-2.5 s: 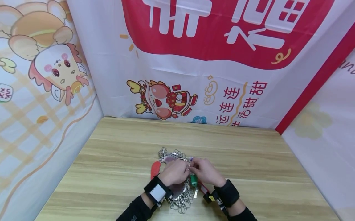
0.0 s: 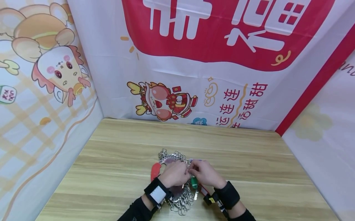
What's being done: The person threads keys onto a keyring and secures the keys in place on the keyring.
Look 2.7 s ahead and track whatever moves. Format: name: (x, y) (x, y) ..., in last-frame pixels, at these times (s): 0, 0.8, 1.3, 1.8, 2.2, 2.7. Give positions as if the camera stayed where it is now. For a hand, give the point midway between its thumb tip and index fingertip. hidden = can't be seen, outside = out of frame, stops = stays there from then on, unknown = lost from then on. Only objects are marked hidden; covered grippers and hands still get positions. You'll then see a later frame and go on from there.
key with green tag: (194, 181) (197, 180) (202, 178) (204, 183) (203, 187) (204, 186)
left hand: (182, 175) (187, 173) (183, 171) (180, 168) (179, 168) (176, 172)
right hand: (187, 171) (189, 172) (193, 179) (197, 186) (196, 189) (201, 185)

